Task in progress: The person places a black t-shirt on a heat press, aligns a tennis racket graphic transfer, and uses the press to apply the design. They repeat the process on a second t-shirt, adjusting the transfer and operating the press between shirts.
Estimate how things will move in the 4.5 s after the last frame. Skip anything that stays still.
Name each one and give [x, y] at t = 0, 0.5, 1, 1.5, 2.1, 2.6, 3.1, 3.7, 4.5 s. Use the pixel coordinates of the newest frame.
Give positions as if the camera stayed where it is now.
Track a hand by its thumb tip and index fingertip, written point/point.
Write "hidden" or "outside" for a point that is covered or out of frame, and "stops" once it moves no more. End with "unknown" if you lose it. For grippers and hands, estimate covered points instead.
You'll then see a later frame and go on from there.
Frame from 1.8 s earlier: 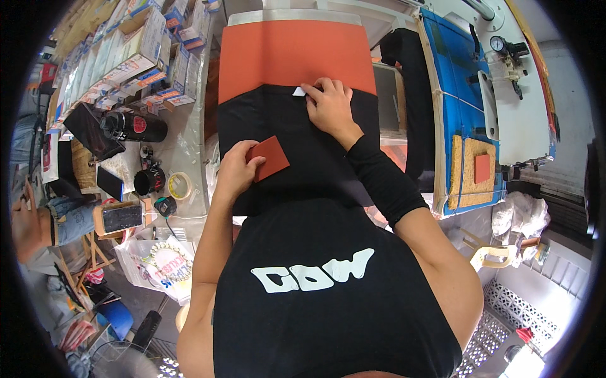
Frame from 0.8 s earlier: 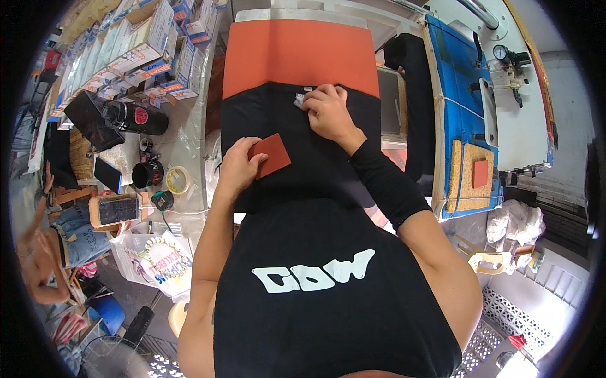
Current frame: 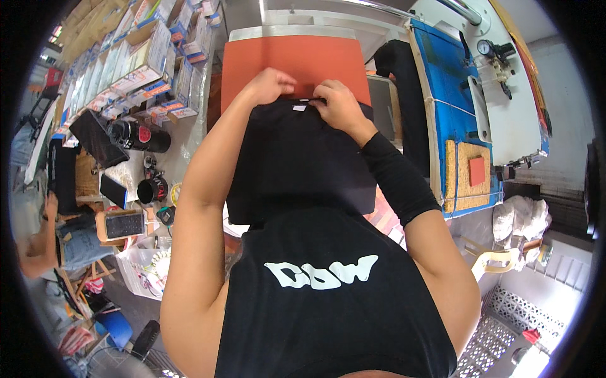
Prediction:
grey neck label transfer: hidden hidden hidden hidden hidden hidden hidden [90, 78] [307, 143]
left hand: [290, 86]/[291, 79] [283, 103]/[278, 99] [285, 101]/[278, 98] [288, 130]/[283, 103] [255, 135]/[247, 117] [92, 101]/[91, 101] [101, 77]/[101, 76] [83, 84]/[82, 80] [262, 139]/[273, 125]
right hand: [314, 103]/[318, 98] [312, 103]/[314, 97] [312, 102]/[312, 98] [309, 120]/[312, 108] [295, 119]/[300, 100] [295, 117]/[303, 99] [295, 119]/[304, 101] [294, 118]/[302, 100] [314, 143]/[315, 138]

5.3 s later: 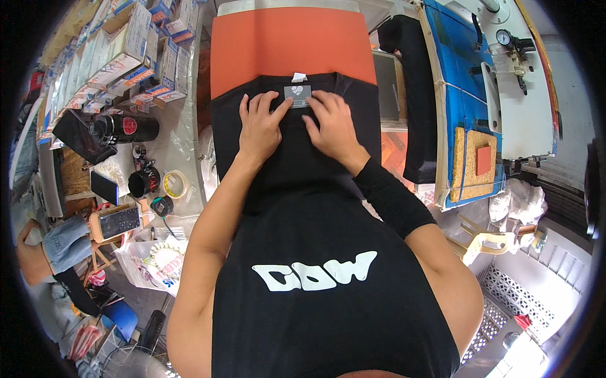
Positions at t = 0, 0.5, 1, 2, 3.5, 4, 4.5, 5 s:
grey neck label transfer: [297, 96] [298, 96] [309, 102] [309, 102] hidden hidden hidden hidden
blue and white heat press head: [480, 99] [480, 99] [480, 99] [464, 116] [431, 334] stops
black t-shirt with tennis racket print: [420, 99] [420, 99] [420, 99] [420, 99] [420, 99] [446, 104] [482, 157] [390, 265]
left hand: [271, 118]/[290, 99] [273, 116]/[290, 100] [222, 142]/[223, 136] [262, 245]/[261, 247] [289, 254]/[289, 255] [326, 239]/[321, 238] [445, 218]/[445, 209] [370, 308]/[368, 307]
right hand: [308, 117]/[311, 97] [306, 123]/[310, 104] [495, 156]/[500, 154] [479, 158]/[490, 153] [475, 138]/[479, 134] [472, 146]/[475, 148] [505, 176]/[507, 169] [458, 365]/[458, 360]

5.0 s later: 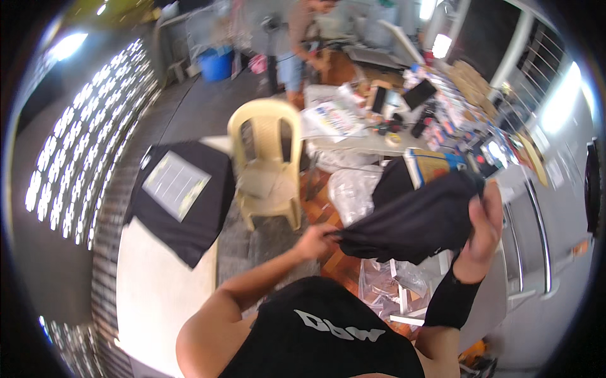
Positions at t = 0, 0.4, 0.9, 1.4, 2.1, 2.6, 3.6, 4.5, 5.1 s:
blue and white heat press head: [454, 163] [454, 163] [454, 163] [454, 163] [454, 163] [454, 163] [454, 163] [454, 163] [470, 182]
black t-shirt with tennis racket print: [417, 222] [103, 217] [120, 282] [168, 284] [157, 301] [165, 309] [171, 308] [164, 306] [164, 306]
left hand: [334, 238]/[339, 234] [55, 293]/[44, 282] [146, 355]/[142, 346] [159, 316]/[154, 314] [162, 306]/[148, 304] [211, 315]/[193, 317] [177, 340]/[166, 346] [218, 282]/[218, 280] [274, 294]/[268, 293]
right hand: [466, 198]/[469, 195] [177, 128]/[166, 133] [173, 253]/[168, 248] [249, 244]/[248, 238] [367, 294]/[368, 292] [327, 252]/[328, 250] [339, 278]/[340, 277] [374, 196]/[375, 190] [462, 173]/[466, 163]

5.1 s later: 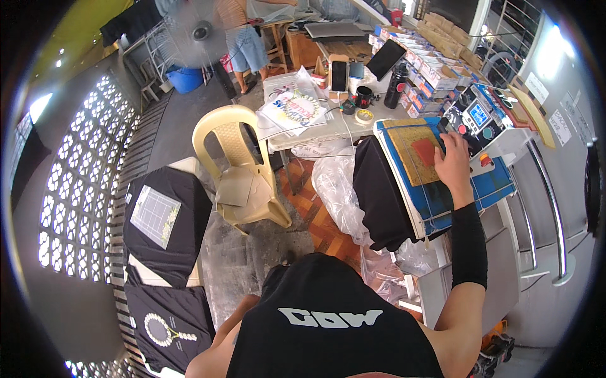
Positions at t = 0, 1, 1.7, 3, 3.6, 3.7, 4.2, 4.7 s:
plain black t-shirt: [377, 194] [377, 194] [377, 194] [377, 194] [377, 194] [409, 184] [415, 170] [405, 162]
blue and white heat press head: [454, 156] [458, 146] [490, 203] [506, 234] [512, 212] stops
left hand: [267, 301]/[263, 299] [271, 233]/[271, 237] [343, 146]/[343, 146] [485, 193]/[486, 206] [410, 126]/[414, 126] [411, 132]/[416, 134] [404, 96]/[405, 96] [391, 68]/[393, 67]
right hand: [440, 148]/[444, 135] [451, 154]/[462, 159] [485, 238]/[489, 251] [490, 273]/[494, 287] [486, 257]/[493, 260] [467, 221]/[474, 220] [471, 214]/[472, 216] [475, 233]/[481, 228]

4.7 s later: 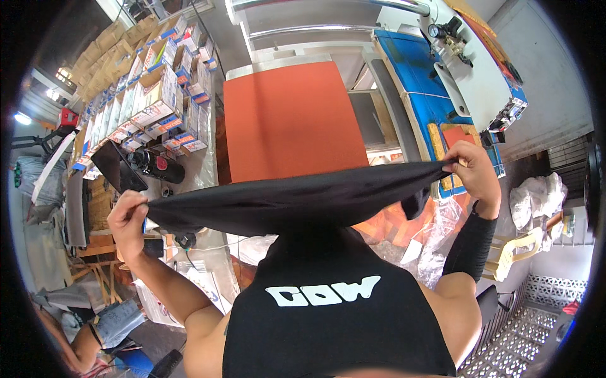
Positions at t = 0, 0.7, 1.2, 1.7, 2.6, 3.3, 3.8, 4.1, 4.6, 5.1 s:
plain black t-shirt: [298, 200] [293, 178] [295, 121] [295, 146] stops
grey neck label transfer: hidden hidden [277, 34] [280, 59] hidden hidden hidden hidden hidden hidden
left hand: [144, 206]/[141, 200] [106, 185]/[104, 177] [166, 63]/[164, 65] [206, 74]/[208, 76] [246, 78]/[241, 77] [247, 217]/[237, 209] [241, 211]/[238, 205] [222, 198]/[233, 197] [209, 223]/[212, 220] [219, 215]/[222, 218]
right hand: [454, 169]/[455, 160] [493, 139]/[488, 128] [396, 26]/[399, 25] [355, 45]/[358, 49] [311, 68]/[317, 64] [370, 180]/[374, 177] [371, 177]/[374, 176] [373, 175]/[364, 177] [403, 175]/[394, 171] [398, 177]/[392, 173]

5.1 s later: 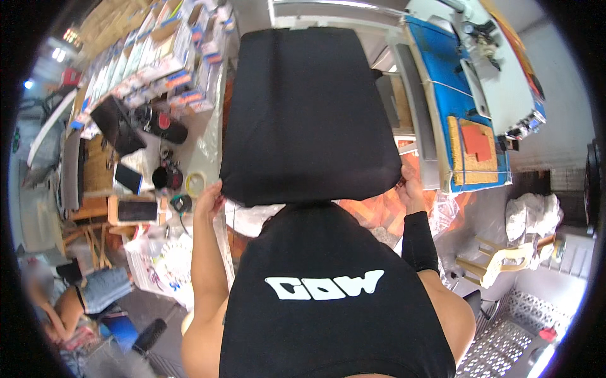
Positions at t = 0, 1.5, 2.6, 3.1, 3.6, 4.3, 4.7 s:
plain black t-shirt: [307, 118] [307, 111] [303, 108] [306, 106] [310, 117] [314, 130] [310, 125]
left hand: [218, 181]/[221, 183] [230, 113]/[251, 116] [220, 75]/[231, 73] [230, 94]/[250, 104] [233, 180]/[241, 179] [209, 191]/[211, 190] [234, 189]/[238, 186]
right hand: [408, 164]/[401, 159] [386, 108]/[364, 115] [398, 69]/[388, 70] [386, 78]/[370, 81] [389, 169]/[381, 167] [408, 170]/[401, 166] [381, 171]/[376, 169]

